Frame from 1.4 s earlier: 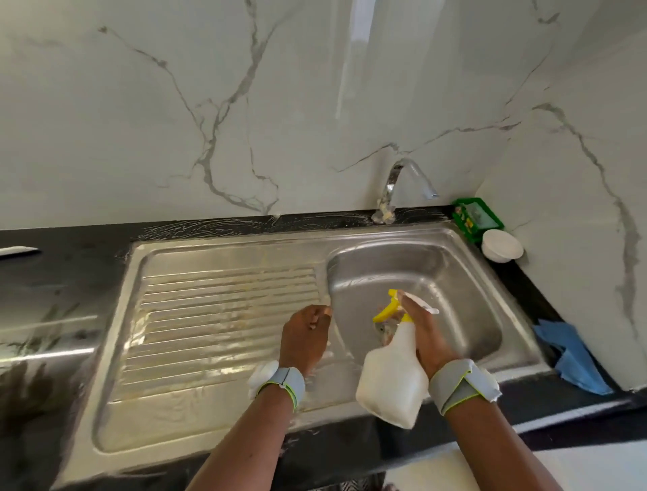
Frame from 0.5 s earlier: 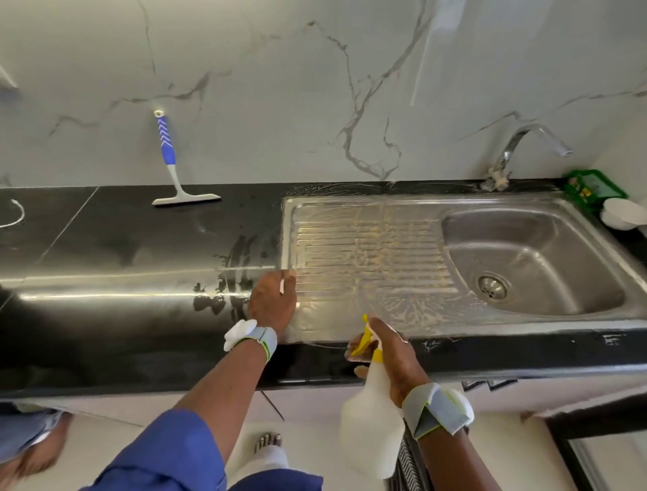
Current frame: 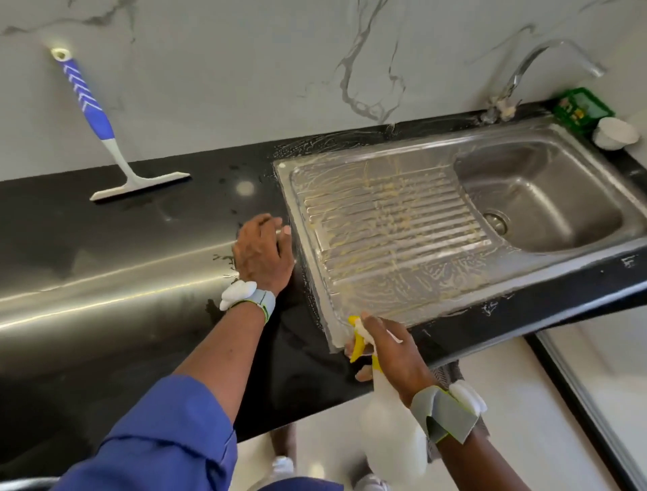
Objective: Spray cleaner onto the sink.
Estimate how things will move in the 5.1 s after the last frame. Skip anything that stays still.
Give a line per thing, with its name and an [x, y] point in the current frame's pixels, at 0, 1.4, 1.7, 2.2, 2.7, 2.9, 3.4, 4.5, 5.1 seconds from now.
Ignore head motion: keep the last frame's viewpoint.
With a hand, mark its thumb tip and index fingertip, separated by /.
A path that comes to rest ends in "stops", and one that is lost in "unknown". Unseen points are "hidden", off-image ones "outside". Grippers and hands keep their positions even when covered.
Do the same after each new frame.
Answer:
white spray bottle with yellow trigger: [390, 417] [342, 233] [324, 204] [354, 196] [380, 213] [387, 231] [400, 303] [426, 437] [452, 396]
left hand: [282, 229]/[278, 225] [273, 214]/[256, 198] [275, 213]/[256, 197] [280, 212]/[256, 196] [282, 212]/[258, 197] [282, 212]/[258, 197] [284, 213]/[258, 201] [294, 221]/[272, 207] [295, 223]/[278, 209]
right hand: [362, 313]/[353, 329] [308, 152]/[310, 180] [303, 132]/[296, 153] [353, 128]/[342, 141] [356, 144]/[352, 161] [355, 155]/[357, 180] [369, 217]/[364, 245] [420, 342]/[408, 372] [459, 292]/[451, 323]

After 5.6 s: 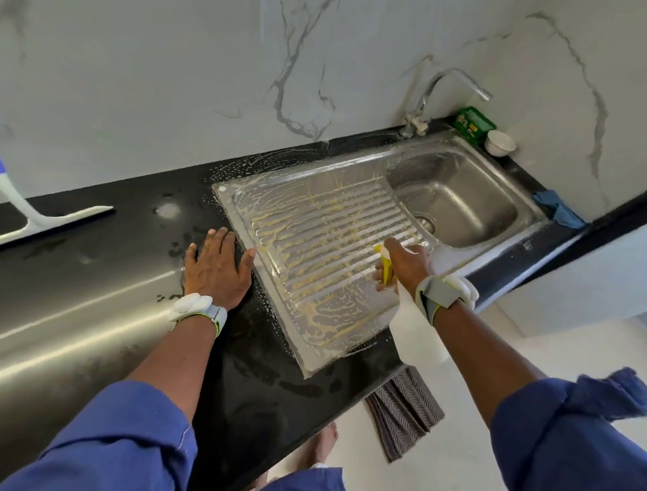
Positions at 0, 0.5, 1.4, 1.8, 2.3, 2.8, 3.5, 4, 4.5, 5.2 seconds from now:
white spray bottle with yellow trigger: [414, 322] [387, 264] [333, 199] [352, 201] [395, 231] [433, 273] [468, 364] [515, 355] [520, 317] [505, 250]
left hand: [249, 248]/[230, 235] [249, 247]/[230, 232] [253, 248]/[231, 229] [253, 248]/[231, 230] [252, 247]/[232, 231] [250, 247]/[232, 234] [264, 265]/[242, 252] [415, 305]/[384, 289] [428, 283]/[397, 273] [423, 275]/[390, 271]
right hand: [387, 240]/[386, 262] [354, 197]/[351, 217] [320, 137]/[316, 149] [356, 137]/[349, 150] [373, 168]/[367, 186] [406, 207]/[407, 219] [456, 294]/[460, 312] [485, 290]/[481, 306] [481, 262]/[476, 281] [454, 216]/[457, 228]

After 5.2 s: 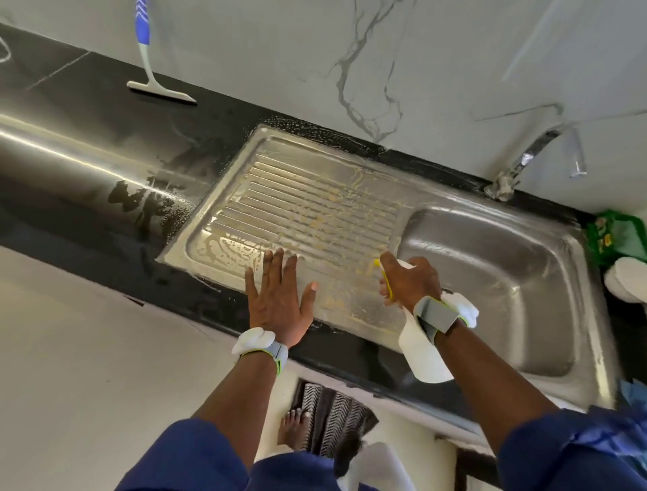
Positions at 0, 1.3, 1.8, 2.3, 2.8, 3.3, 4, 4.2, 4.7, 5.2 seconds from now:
white spray bottle with yellow trigger: [419, 339] [434, 240] [458, 257] [474, 295] [478, 329] [483, 338] [508, 356] [493, 342] [464, 304] [433, 267]
left hand: [310, 282]/[291, 256] [324, 274]/[296, 253] [327, 277]/[301, 258] stops
right hand: [382, 252]/[385, 272] [444, 163]/[441, 179] [474, 184]/[462, 193] [444, 220]/[440, 236] [423, 258]/[426, 283] [421, 269]/[422, 292] [434, 296]/[445, 314] [429, 273]/[436, 297] [431, 231]/[424, 250] [459, 200]/[444, 209]

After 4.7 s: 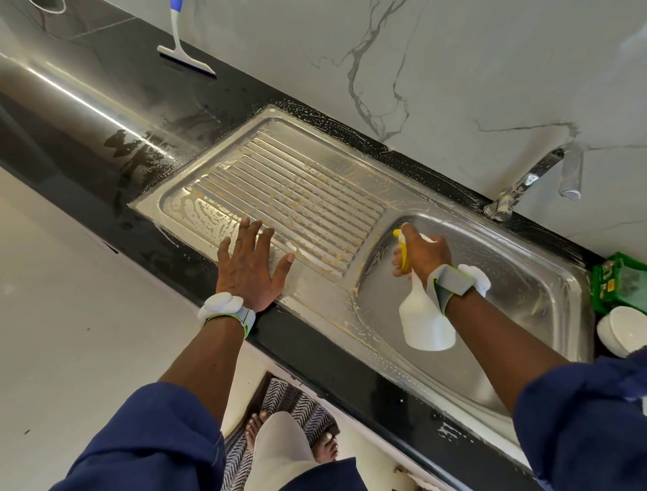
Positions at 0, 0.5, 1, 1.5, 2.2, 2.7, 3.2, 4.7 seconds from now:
white spray bottle with yellow trigger: [423, 309] [400, 266] [427, 277] [431, 366] outside outside outside [561, 391]
left hand: [288, 251]/[269, 230] [286, 253]/[270, 232] [284, 252]/[273, 235] [285, 257]/[276, 239] [338, 303]/[338, 276] [474, 405]/[468, 366] [478, 398]/[465, 351] [478, 396]/[460, 349]
right hand: [402, 226]/[393, 245] [440, 200]/[421, 206] [490, 222]/[469, 226] [436, 263]/[422, 281] [454, 406]/[442, 426] outside [644, 446]/[610, 454] [585, 287]/[557, 299]

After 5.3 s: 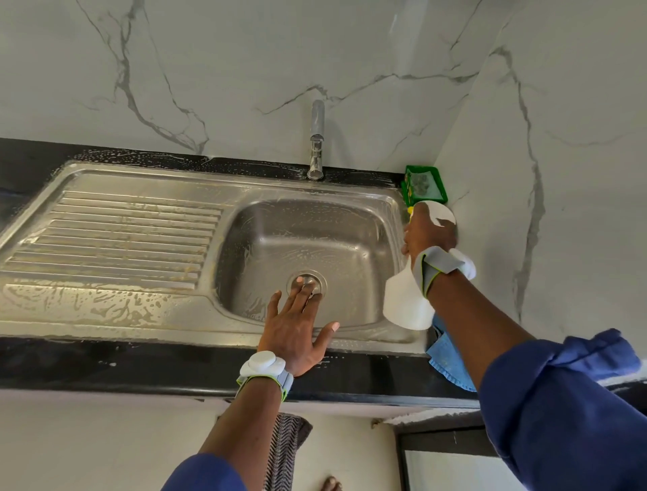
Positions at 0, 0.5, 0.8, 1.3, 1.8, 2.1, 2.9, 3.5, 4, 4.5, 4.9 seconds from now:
white spray bottle with yellow trigger: [408, 289] [446, 363] [397, 351] [339, 312] [410, 257] [399, 305] [391, 196] [407, 159] [403, 188] [417, 219] [445, 247]
left hand: [332, 320]/[317, 293] [328, 318]/[314, 293] [288, 304]/[273, 285] [260, 298]/[244, 279] [259, 295]/[247, 280] [260, 296]/[248, 282] [260, 298]/[246, 285] [261, 302]/[248, 288] [263, 302]/[251, 286] [278, 272]/[264, 256] [319, 266]/[308, 248]
right hand: [417, 201]/[414, 224] [404, 282]/[401, 299] [344, 273]/[346, 290] [265, 245]/[282, 261] [316, 233]/[332, 245] [318, 256]/[333, 268] [341, 90]/[343, 128] [330, 75]/[344, 103] [342, 104]/[348, 130] [398, 112]/[385, 140] [477, 179]/[456, 194]

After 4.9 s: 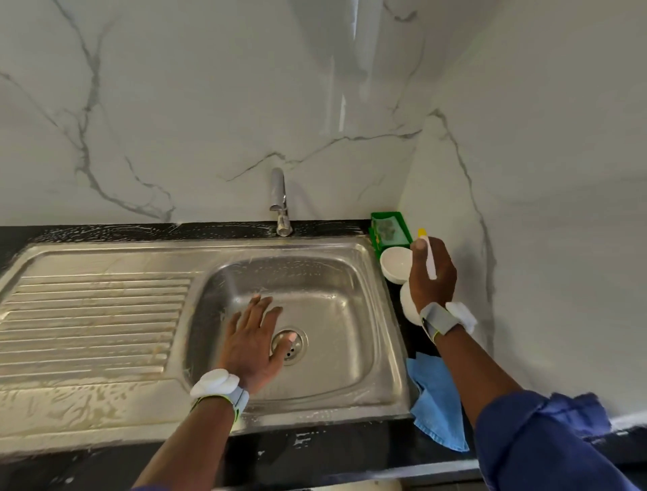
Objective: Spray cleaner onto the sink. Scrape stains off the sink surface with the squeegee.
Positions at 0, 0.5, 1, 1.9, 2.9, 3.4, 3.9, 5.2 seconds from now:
left hand: [289, 334]/[278, 313] [312, 345]/[306, 321] [313, 378]/[309, 350] [293, 342]/[294, 323] [38, 391]/[44, 370] outside outside outside
right hand: [427, 236]/[413, 248] [413, 305]/[437, 292] [367, 360]/[366, 335] [344, 338]/[350, 354] [132, 376]/[118, 374] outside outside outside

